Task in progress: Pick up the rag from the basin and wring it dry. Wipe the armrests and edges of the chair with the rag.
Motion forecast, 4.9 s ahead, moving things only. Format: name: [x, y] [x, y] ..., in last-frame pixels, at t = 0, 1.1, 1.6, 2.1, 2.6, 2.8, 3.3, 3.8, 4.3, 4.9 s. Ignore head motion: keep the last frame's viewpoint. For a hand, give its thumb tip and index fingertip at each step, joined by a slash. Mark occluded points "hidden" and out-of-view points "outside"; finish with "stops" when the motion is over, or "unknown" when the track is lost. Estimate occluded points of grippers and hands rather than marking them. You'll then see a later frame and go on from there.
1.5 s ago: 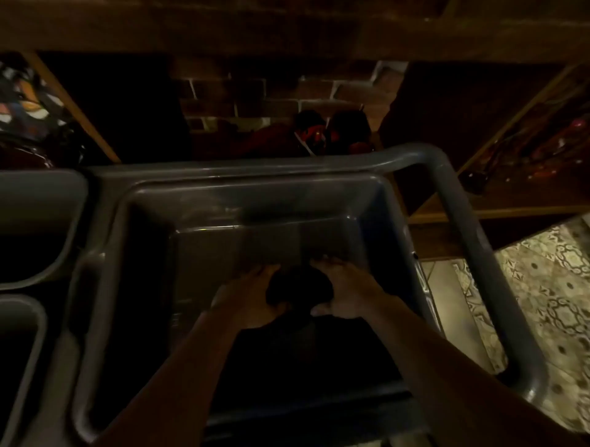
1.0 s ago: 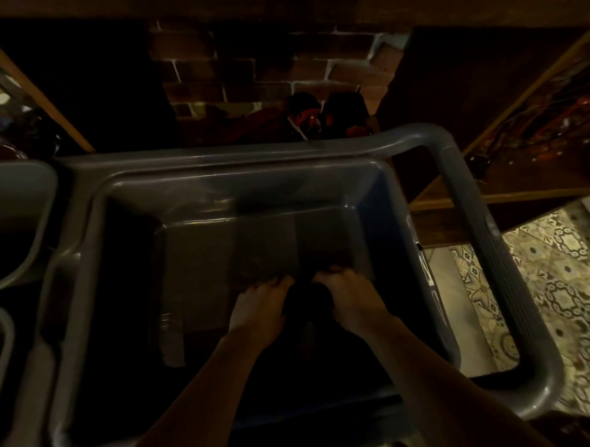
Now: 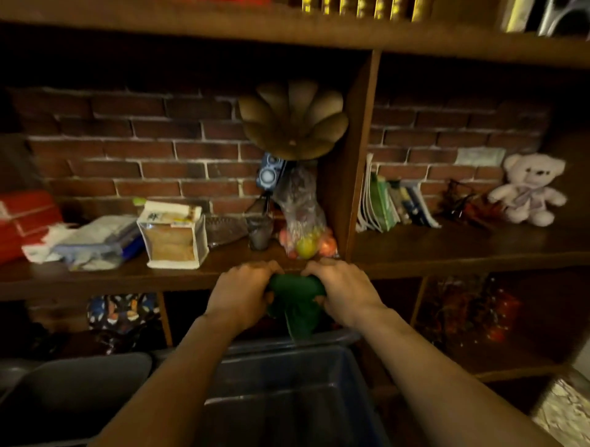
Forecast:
green rag: [296, 297] [530, 196] hidden hidden outside outside outside outside outside outside
left hand: [273, 293]/[283, 271] [493, 176]/[522, 145] outside unknown
right hand: [314, 298]/[299, 274] [579, 197]/[558, 150] unknown

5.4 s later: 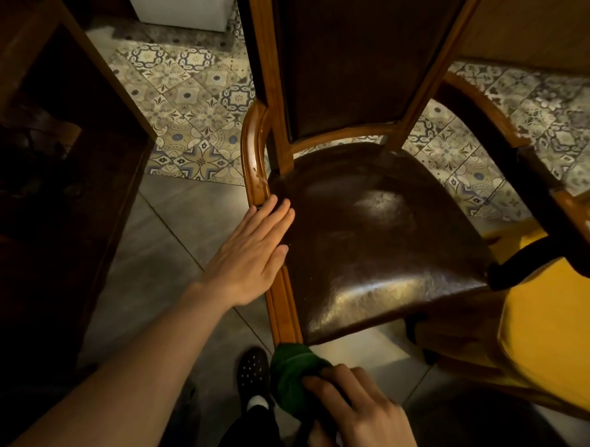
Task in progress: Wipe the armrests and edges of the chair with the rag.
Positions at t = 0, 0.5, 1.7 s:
green rag: [298, 378] [358, 209] [245, 144]
left hand: [285, 241]/[292, 206] [302, 241]/[292, 209] [295, 237]/[293, 211]
right hand: [308, 436]/[297, 401] [368, 224]/[365, 191] [262, 156]/[240, 137]

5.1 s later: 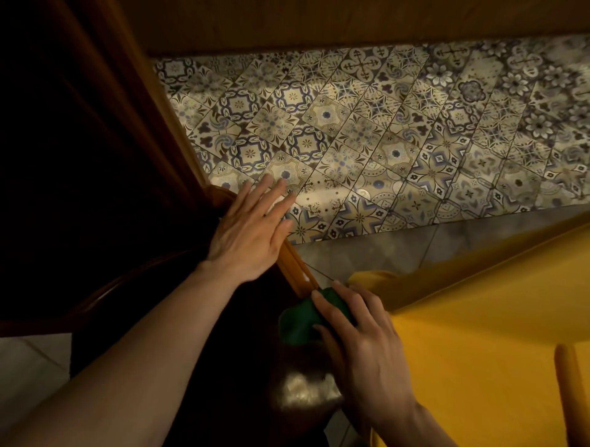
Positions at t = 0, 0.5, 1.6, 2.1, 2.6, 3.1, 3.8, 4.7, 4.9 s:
green rag: [311, 319] [295, 287] [303, 293] [348, 349] [362, 358] [373, 394] outside hidden hidden
left hand: [289, 218]/[291, 192] [285, 210]/[290, 189] [279, 206]/[289, 190] [298, 217]/[303, 201] [367, 324]/[375, 296] [364, 326]/[370, 297] [408, 385]/[396, 332] unknown
right hand: [319, 328]/[320, 293] [304, 277]/[302, 254] [311, 279]/[313, 257] [358, 362]/[361, 331] [356, 379]/[356, 347] [385, 430]/[381, 388] outside unknown

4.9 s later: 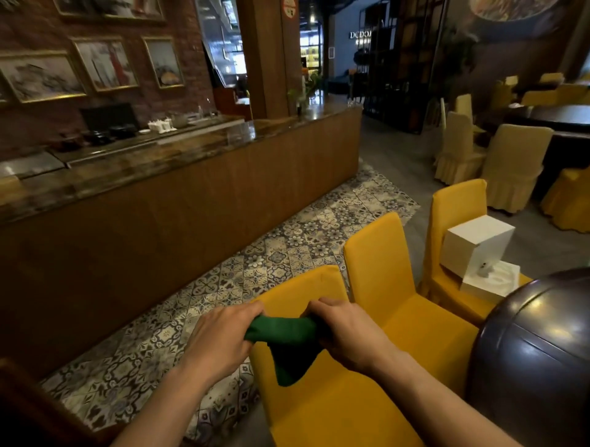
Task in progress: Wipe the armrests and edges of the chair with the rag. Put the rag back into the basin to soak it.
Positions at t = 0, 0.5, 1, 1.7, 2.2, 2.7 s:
green rag: [288, 341] [265, 335] outside hidden hidden hidden
left hand: [250, 333]/[263, 324] [220, 333]/[232, 324] outside unknown
right hand: [315, 330]/[305, 319] [296, 312]/[281, 301] [7, 436]/outside unknown

